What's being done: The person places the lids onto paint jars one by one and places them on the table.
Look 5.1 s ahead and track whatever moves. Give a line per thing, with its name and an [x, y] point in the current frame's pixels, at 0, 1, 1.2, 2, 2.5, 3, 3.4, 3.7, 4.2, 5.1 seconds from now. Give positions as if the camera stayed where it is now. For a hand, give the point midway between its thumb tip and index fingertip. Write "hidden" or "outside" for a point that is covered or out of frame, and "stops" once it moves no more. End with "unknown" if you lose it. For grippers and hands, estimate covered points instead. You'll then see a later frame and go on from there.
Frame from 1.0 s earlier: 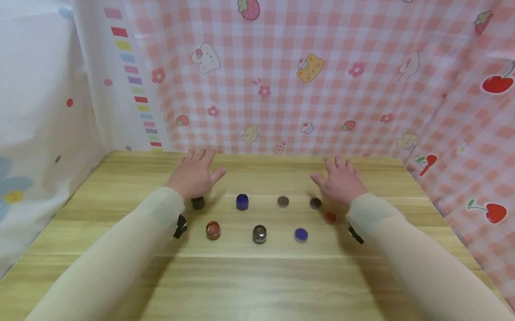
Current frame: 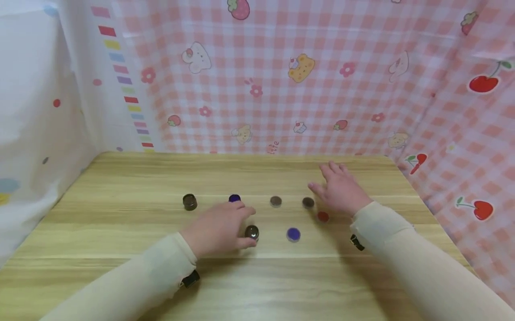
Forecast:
small dark brown paint jar: [252, 233] [251, 234] [250, 233] [253, 225] stops
dark brown round jar lid: [308, 202] [308, 202] [308, 202] [308, 202] [308, 202] [308, 201] [307, 197] [300, 195] [285, 201] [263, 216]
left hand: [254, 224] [252, 236] [251, 235] [255, 229] [255, 228] stops

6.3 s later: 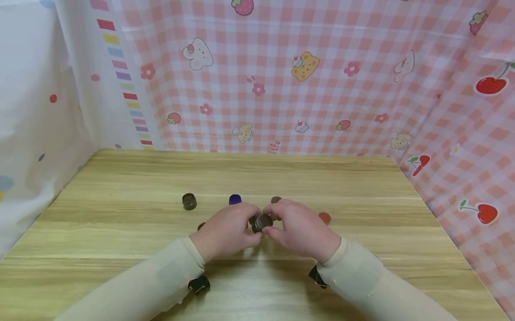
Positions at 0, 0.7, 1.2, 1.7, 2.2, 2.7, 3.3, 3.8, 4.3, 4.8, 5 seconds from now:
left hand: [261, 227] [260, 226] [261, 223] [260, 221] [260, 219] stops

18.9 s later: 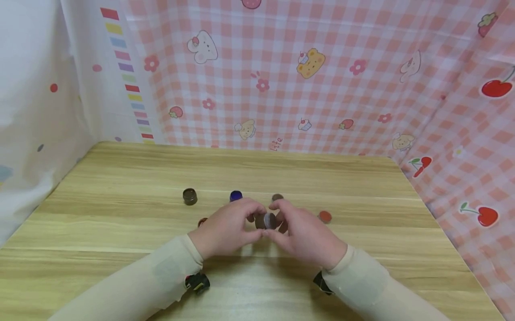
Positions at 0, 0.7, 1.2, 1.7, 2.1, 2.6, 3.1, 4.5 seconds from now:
small dark brown paint jar: [261, 221] [261, 221] [260, 220] [260, 219] [260, 219] [259, 221] [237, 213] [169, 218]
dark brown round jar lid: [270, 220] [270, 220] [270, 220] [271, 218] [269, 218] [266, 219] [240, 211] [169, 215]
left hand: [265, 222] [266, 222] [265, 221] [266, 220] [266, 220] [266, 221] [245, 214] [177, 221]
right hand: [265, 219] [266, 221] [266, 222] [267, 221] [265, 220] [263, 224] [278, 208] [322, 193]

